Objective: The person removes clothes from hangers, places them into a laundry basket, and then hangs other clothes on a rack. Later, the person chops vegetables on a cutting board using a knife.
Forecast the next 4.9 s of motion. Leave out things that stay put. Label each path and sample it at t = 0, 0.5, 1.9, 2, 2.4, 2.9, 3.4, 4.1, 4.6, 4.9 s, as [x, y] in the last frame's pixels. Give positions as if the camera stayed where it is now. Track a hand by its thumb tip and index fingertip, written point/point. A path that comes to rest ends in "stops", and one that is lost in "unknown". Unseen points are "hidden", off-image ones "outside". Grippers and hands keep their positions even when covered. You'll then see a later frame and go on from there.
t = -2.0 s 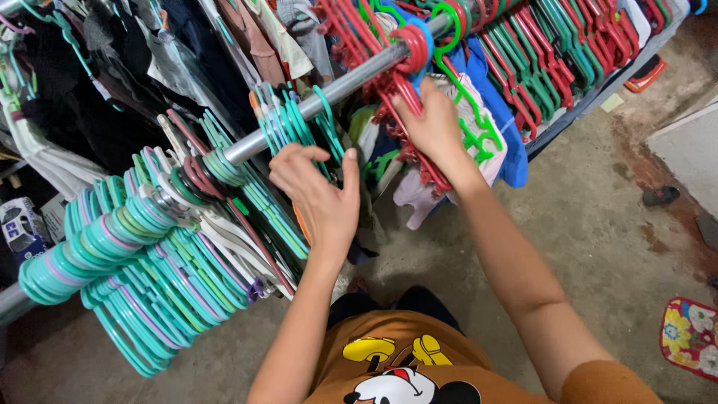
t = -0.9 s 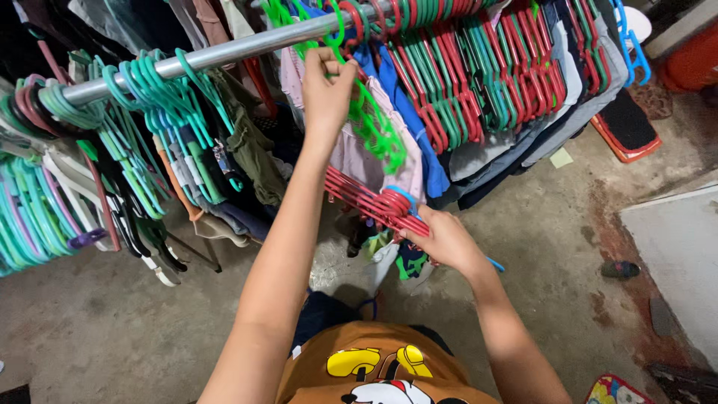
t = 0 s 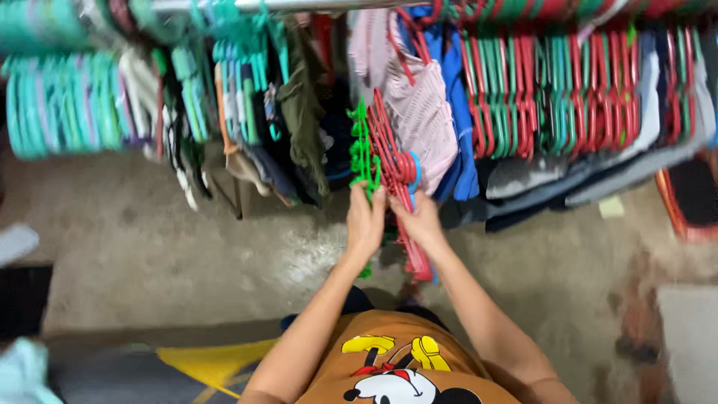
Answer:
bunch of red and blue clip hangers with socks: [398, 185] [394, 223] outside outside outside outside outside outside outside outside
bright green clip hanger: [363, 180] [381, 246] outside outside outside outside outside outside outside outside
left hand: [379, 189]/[367, 185] [373, 257]/[356, 246] outside outside outside outside outside outside outside [279, 367]/[271, 356]
right hand: [392, 199]/[395, 198] [384, 238]/[384, 239] outside outside outside outside outside outside outside [295, 328]/[285, 318]

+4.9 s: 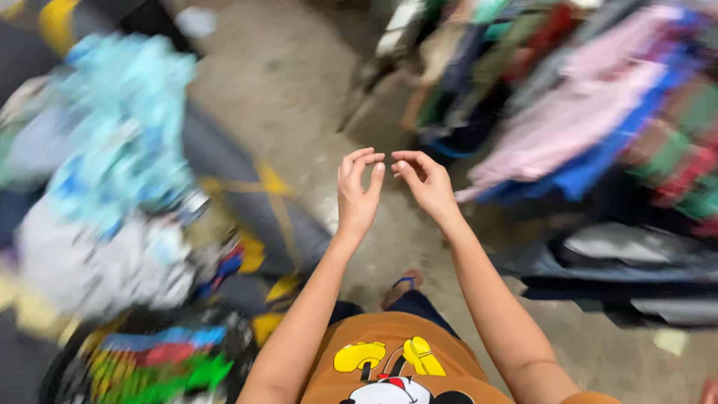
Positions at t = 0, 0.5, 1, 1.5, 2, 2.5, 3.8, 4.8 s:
pink and blue garments on red hangers: [583, 118] [641, 96] [584, 51] [520, 41] stops
bunch of red and green hangers with one lime hanger: hidden outside outside outside outside outside [687, 119] [696, 124]
bunch of red, green and black hangers with one white hanger: hidden outside outside outside outside outside [638, 91] [634, 105]
bunch of red and green hangers: [668, 140] [668, 140] [668, 140] [668, 140] [673, 128] [669, 116] [600, 52] [604, 67]
left hand: [381, 166]/[379, 158] [614, 101]/[619, 92] [579, 18]/[583, 4] outside [717, 101]/[700, 52] outside/[682, 56] [619, 53]/[611, 2] [635, 24]/[638, 41]
right hand: [399, 163]/[394, 155] [627, 106]/[659, 83] [566, 48]/outside [615, 12]/outside outside outside [698, 106]/outside [703, 109]/[689, 104]

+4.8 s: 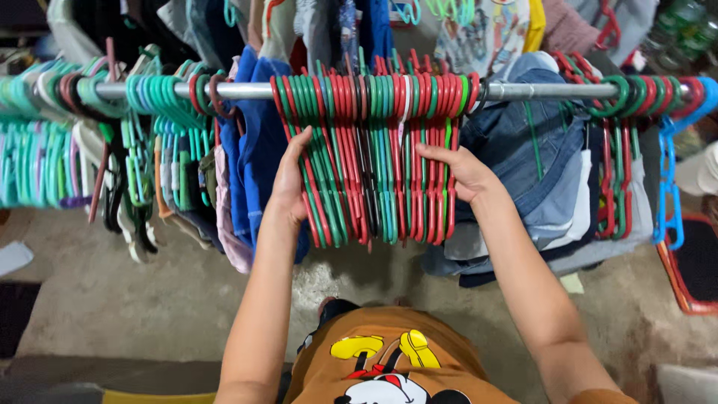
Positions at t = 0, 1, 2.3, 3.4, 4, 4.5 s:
bunch of red and green hangers with one lime hanger: [432, 157] [472, 164] outside outside outside outside
bunch of red and green hangers: [328, 157] [315, 149] stops
left hand: [307, 131]/[328, 132] [443, 161]/[433, 138] outside outside outside outside
right hand: [423, 149]/[415, 142] [442, 151]/[431, 146] outside outside outside outside

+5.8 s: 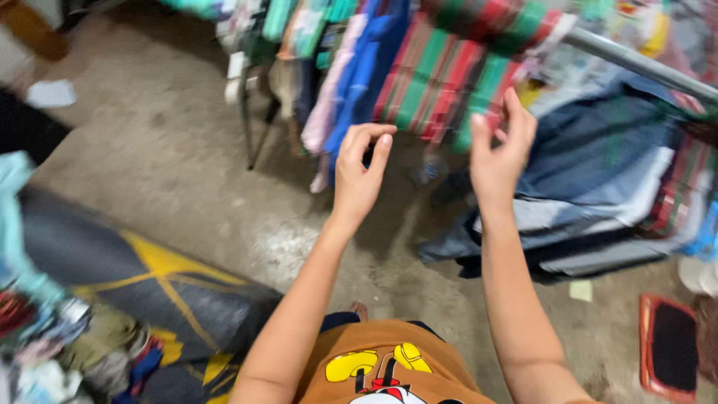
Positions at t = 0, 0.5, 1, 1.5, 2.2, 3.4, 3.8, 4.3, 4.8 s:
bunch of red and green hangers with one lime hanger: [11, 312] [11, 312] [11, 312] [11, 312] [11, 312] [11, 312] [11, 312] [10, 336] outside
bunch of red, green and black hangers with one white hanger: [494, 84] [499, 81] [508, 64] [524, 69] [505, 163] outside outside outside outside
left hand: [387, 138]/[389, 131] [477, 90]/[486, 64] [454, 102]/[476, 51] [450, 101]/[474, 52] [459, 114]/[461, 94] outside outside outside/[8, 359] outside/[2, 360]
right hand: [476, 121]/[509, 96] [475, 78]/[548, 58] [477, 67]/[531, 65] [497, 65]/[540, 69] [476, 179]/[512, 174] outside outside outside outside

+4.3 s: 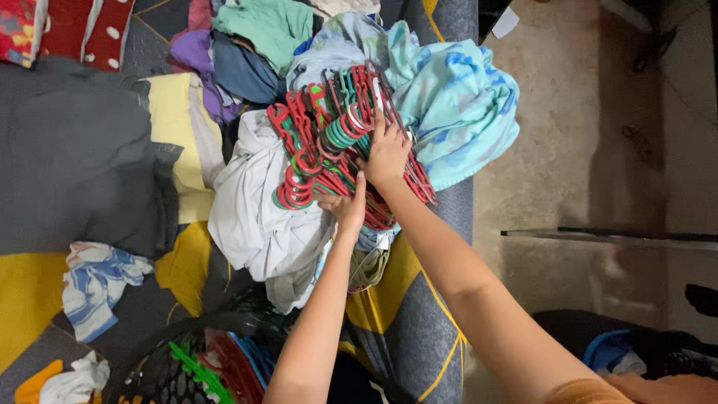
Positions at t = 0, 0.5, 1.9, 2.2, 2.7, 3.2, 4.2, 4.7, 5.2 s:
white charger with cable: hidden hidden [596, 402] [667, 392] [713, 332] outside outside outside outside
left hand: [359, 175]/[314, 196] [353, 195]/[316, 199] [591, 396]/[586, 390] [650, 374]/[654, 370] [706, 340]/[694, 346] outside outside outside outside
right hand: [358, 162]/[382, 105] [413, 180]/[411, 178] outside outside outside outside outside outside outside

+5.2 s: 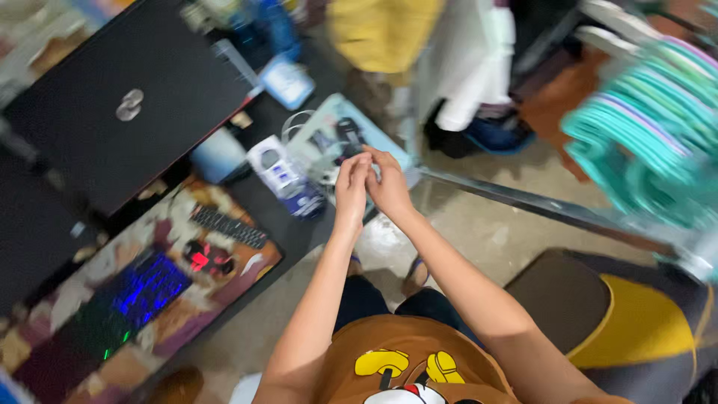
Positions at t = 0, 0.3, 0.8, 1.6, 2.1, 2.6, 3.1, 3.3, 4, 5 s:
left hand: [363, 163]/[367, 160] [442, 189]/[446, 189] [696, 268]/[691, 264] outside outside outside outside outside outside outside
right hand: [368, 169]/[365, 146] [466, 209]/[459, 195] outside/[712, 253] outside outside outside outside outside outside outside

